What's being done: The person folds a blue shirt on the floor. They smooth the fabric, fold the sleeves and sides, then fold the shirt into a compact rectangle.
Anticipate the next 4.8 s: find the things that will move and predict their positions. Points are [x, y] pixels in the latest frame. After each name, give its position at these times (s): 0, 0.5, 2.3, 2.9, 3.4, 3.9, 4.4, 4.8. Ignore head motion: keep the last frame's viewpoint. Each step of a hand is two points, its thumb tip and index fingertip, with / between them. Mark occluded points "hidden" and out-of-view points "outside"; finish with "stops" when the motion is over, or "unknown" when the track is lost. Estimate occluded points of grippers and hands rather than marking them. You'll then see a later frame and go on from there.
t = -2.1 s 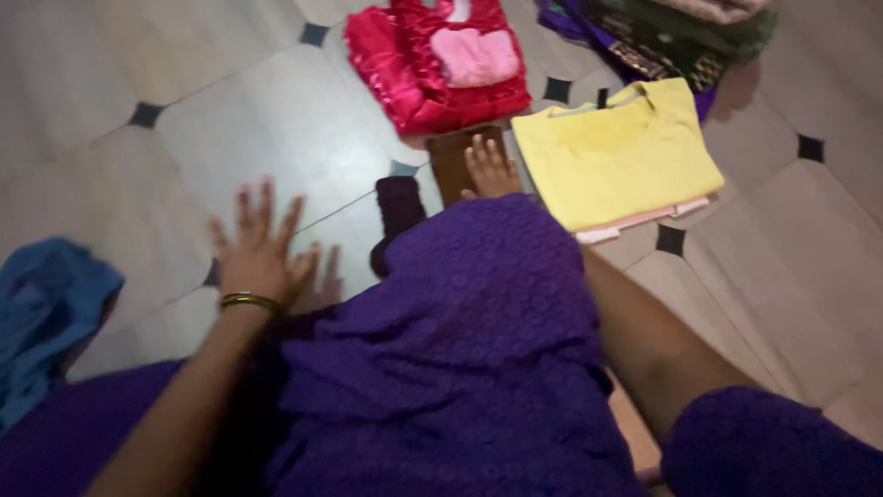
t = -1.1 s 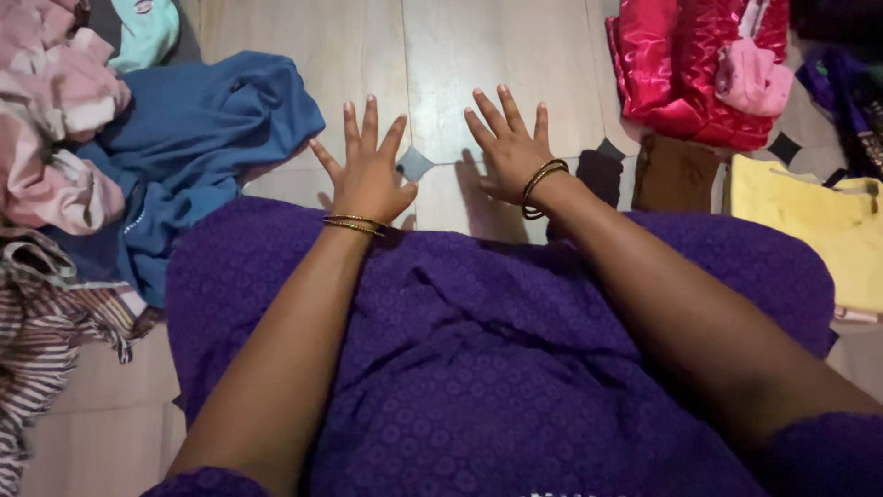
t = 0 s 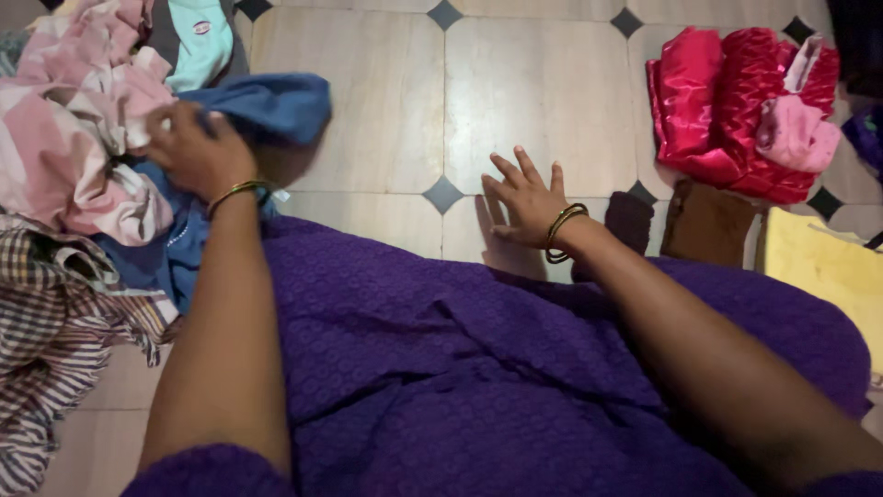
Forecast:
blue T-shirt: [235, 145] [179, 182] hidden [431, 185] [462, 154] [455, 159] [453, 164] [473, 161]
left hand: [216, 117]/[200, 114] [182, 136]/[168, 132] [255, 190]/[242, 175] [345, 185]/[339, 172] [426, 159]/[412, 135] [387, 138]/[387, 123] [360, 140]/[342, 116] [452, 209]/[466, 208]
right hand: [495, 237]/[486, 179] [424, 221]/[415, 169] unknown

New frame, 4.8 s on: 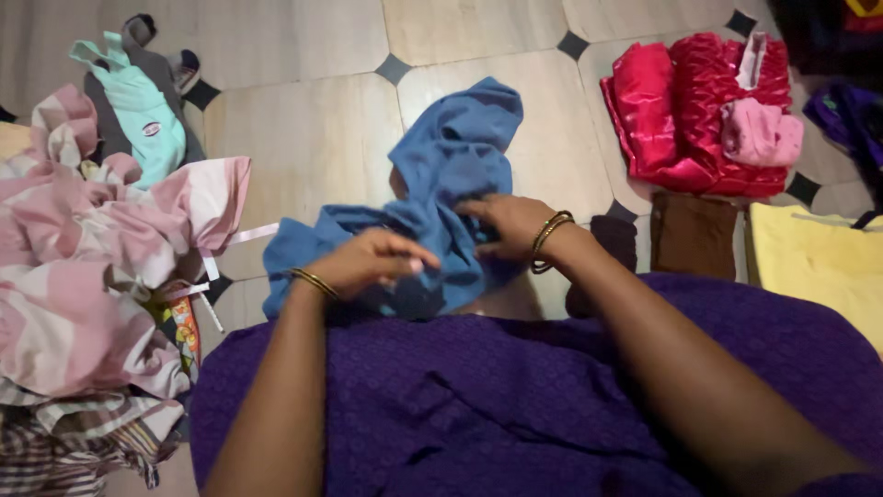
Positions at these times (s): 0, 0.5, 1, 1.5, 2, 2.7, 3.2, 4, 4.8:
blue T-shirt: [428, 214] [417, 217] [422, 222] [426, 219] [418, 222] [421, 213] [405, 236] [370, 65] [423, 333]
left hand: [415, 266]/[429, 261] [435, 355]/[470, 328] [356, 250]/[329, 210] [361, 230]/[363, 223] [344, 251]/[369, 248] [328, 203]/[321, 197] outside outside unknown
right hand: [476, 251]/[454, 205] [437, 272]/[423, 240] [455, 219]/[458, 217] [459, 200]/[454, 210] [435, 274]/[436, 245] [436, 258]/[433, 248] outside outside outside

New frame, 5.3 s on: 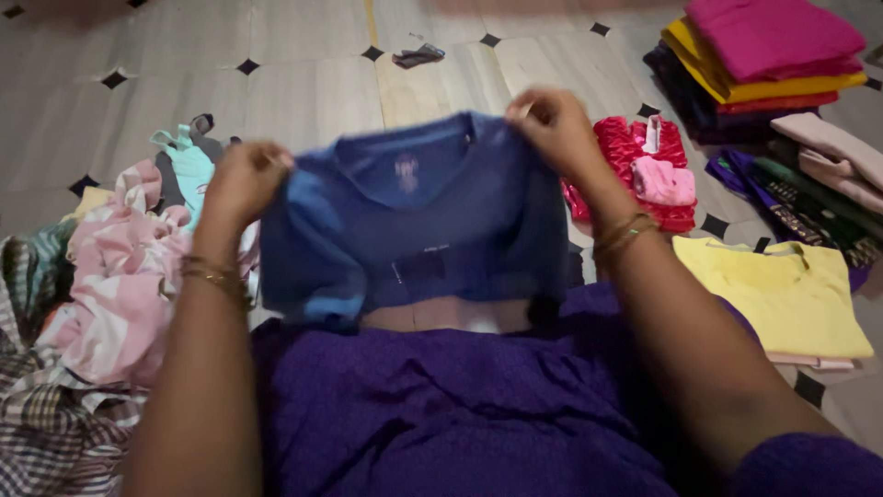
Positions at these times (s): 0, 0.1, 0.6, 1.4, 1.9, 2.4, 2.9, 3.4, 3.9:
left hand: [292, 174]/[296, 168] [280, 156]/[282, 135] [428, 249]/[416, 214] [399, 211]/[365, 185] [425, 219]/[403, 190] [365, 201]/[355, 177] [353, 206]/[337, 204] [392, 237]/[389, 217] [396, 285]/[396, 262]
right hand: [509, 131]/[505, 127] [512, 119]/[511, 99] [438, 259]/[435, 225] [450, 209]/[472, 176] [435, 219]/[442, 187] [465, 182]/[466, 170] [478, 176]/[481, 166] [427, 224]/[421, 237] [476, 225]/[466, 237]

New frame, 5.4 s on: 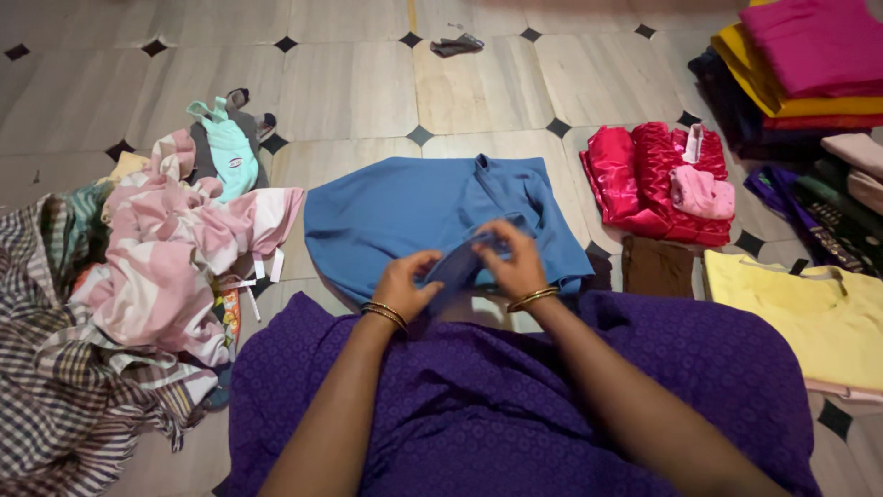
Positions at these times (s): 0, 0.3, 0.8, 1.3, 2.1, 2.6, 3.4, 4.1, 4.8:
blue T-shirt: [435, 228] [436, 229] [438, 226] [436, 228] [437, 228] [435, 222] [445, 233] [505, 244] [477, 244]
left hand: [442, 282]/[440, 259] [430, 270]/[430, 248] [414, 259]/[414, 243] [386, 243]/[385, 235] [411, 249]/[401, 240] [452, 271]/[442, 255] [399, 265]/[403, 247] [402, 246]/[396, 246] [419, 267]/[409, 275]
right hand: [475, 249]/[480, 234] [501, 228]/[506, 223] [496, 233]/[496, 228] [482, 257]/[501, 247] [513, 237]/[528, 217] [444, 281]/[444, 252] [572, 277]/[558, 291] [662, 163]/[634, 162] [491, 236]/[486, 222]

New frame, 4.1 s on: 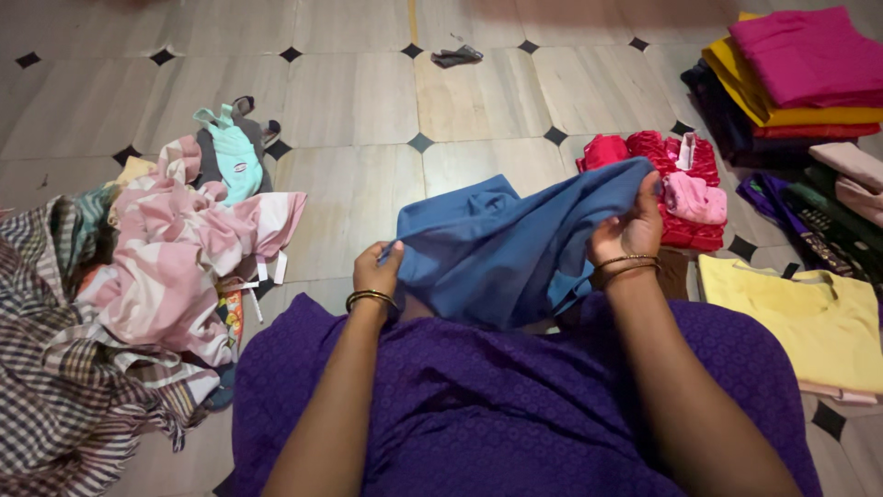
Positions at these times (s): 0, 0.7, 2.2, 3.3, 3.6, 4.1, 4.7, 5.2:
blue T-shirt: [504, 248] [476, 248] [487, 246] stops
left hand: [401, 250]/[395, 250] [419, 271]/[408, 278] [412, 263]/[401, 259] [415, 251]/[419, 246] [407, 245]/[403, 240] [412, 249]/[407, 244] [408, 242]/[404, 241] [405, 242]/[398, 247]
right hand: [656, 172]/[630, 170] [490, 241]/[485, 227] [467, 261]/[468, 254] [461, 264]/[462, 261] [460, 267]/[463, 259] [461, 269]/[465, 264] stops

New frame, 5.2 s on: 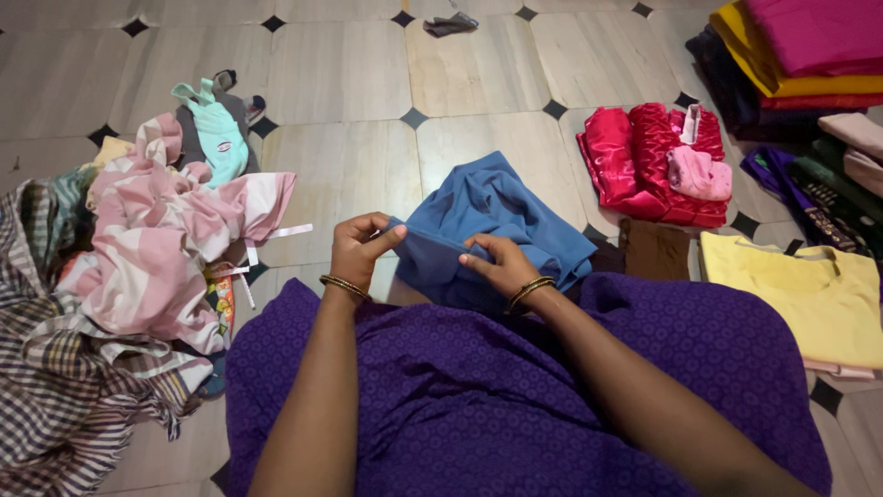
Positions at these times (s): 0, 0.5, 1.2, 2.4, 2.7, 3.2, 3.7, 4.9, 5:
blue T-shirt: [488, 232] [467, 235] [450, 239] [487, 271] [490, 240] [476, 241] outside [415, 154] [434, 153]
left hand: [403, 230]/[396, 235] [356, 211]/[332, 198] [328, 229]/[327, 202] [285, 167]/[264, 143] [293, 152]/[285, 144] [341, 145]/[349, 134] outside [419, 255]/[377, 215] [422, 258]/[378, 213]
right hand: [462, 261]/[465, 255] [531, 218]/[542, 205] [451, 253]/[454, 233] [699, 325]/[703, 288] [632, 183]/[677, 179] [586, 145]/[607, 124] outside [622, 161]/[617, 153] [658, 153]/[653, 144]

